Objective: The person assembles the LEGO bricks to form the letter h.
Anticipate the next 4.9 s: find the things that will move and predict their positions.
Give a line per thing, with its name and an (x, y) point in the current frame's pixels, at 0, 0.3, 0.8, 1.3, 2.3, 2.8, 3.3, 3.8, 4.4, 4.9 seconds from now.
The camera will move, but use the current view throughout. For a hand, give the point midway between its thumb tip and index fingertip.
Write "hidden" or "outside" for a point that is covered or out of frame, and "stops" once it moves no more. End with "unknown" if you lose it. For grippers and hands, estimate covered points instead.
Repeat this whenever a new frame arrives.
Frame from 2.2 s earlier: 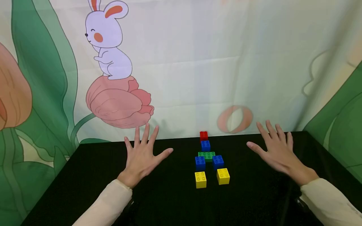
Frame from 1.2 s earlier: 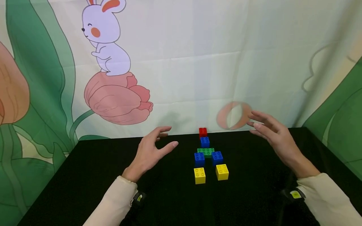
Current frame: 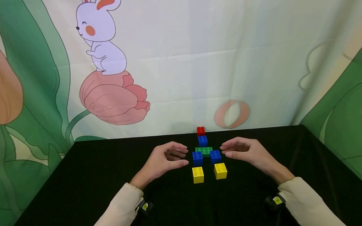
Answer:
yellow square brick: (221, 171) (221, 171) (221, 171) (220, 171) (220, 169) (216, 163) (206, 156) (200, 157) (198, 162) (198, 164)
left hand: (186, 151) (187, 154) (190, 160) (193, 165) stops
right hand: (222, 146) (221, 152) (221, 156) (219, 159) (220, 160) (216, 155) (207, 149) (201, 150) (200, 154) (200, 157)

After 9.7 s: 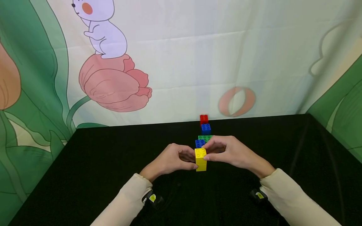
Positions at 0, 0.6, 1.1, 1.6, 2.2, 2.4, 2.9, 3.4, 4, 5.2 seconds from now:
yellow square brick: (201, 167) (201, 167) (201, 167) (199, 165) (194, 158) (191, 154) (184, 148) (179, 145) (175, 143) (176, 147)
yellow square brick: (201, 156) (200, 157) (201, 156) (199, 154) (193, 147) (190, 143) (183, 138) (178, 135) (174, 134) (176, 137)
left hand: (196, 157) (196, 157) (197, 157) (195, 155) (190, 149) (188, 146) (181, 141) (176, 138) (173, 137) (175, 139)
right hand: (203, 150) (203, 150) (203, 150) (203, 147) (212, 137) (214, 134) (218, 133) (219, 134) (219, 137) (219, 139)

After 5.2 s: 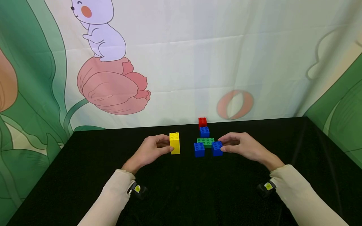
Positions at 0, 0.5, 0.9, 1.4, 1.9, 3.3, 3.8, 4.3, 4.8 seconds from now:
blue square brick: (199, 149) (199, 149) (199, 149) (199, 149) (199, 149) (200, 150) (200, 150) (201, 150) (204, 144)
left hand: (173, 142) (173, 142) (171, 135) (177, 126) (194, 130) (198, 142) (198, 144) (198, 144) (201, 138)

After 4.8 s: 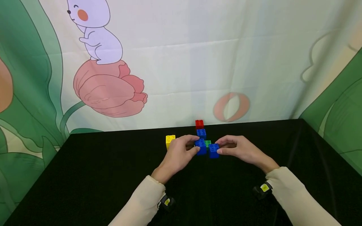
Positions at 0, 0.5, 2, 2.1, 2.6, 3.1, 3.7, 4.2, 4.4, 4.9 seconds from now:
blue square brick: (201, 146) (205, 139) (214, 142) stops
left hand: (198, 140) (201, 133) (210, 136) stops

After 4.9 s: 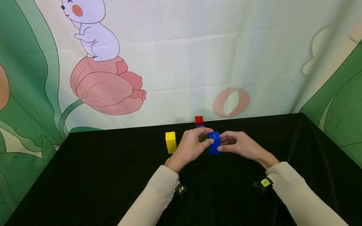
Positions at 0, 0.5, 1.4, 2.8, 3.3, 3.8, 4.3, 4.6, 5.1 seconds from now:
left hand: (211, 134) (211, 134) (212, 134) (212, 135) (211, 134) (209, 130) (204, 128) (196, 127) (180, 123)

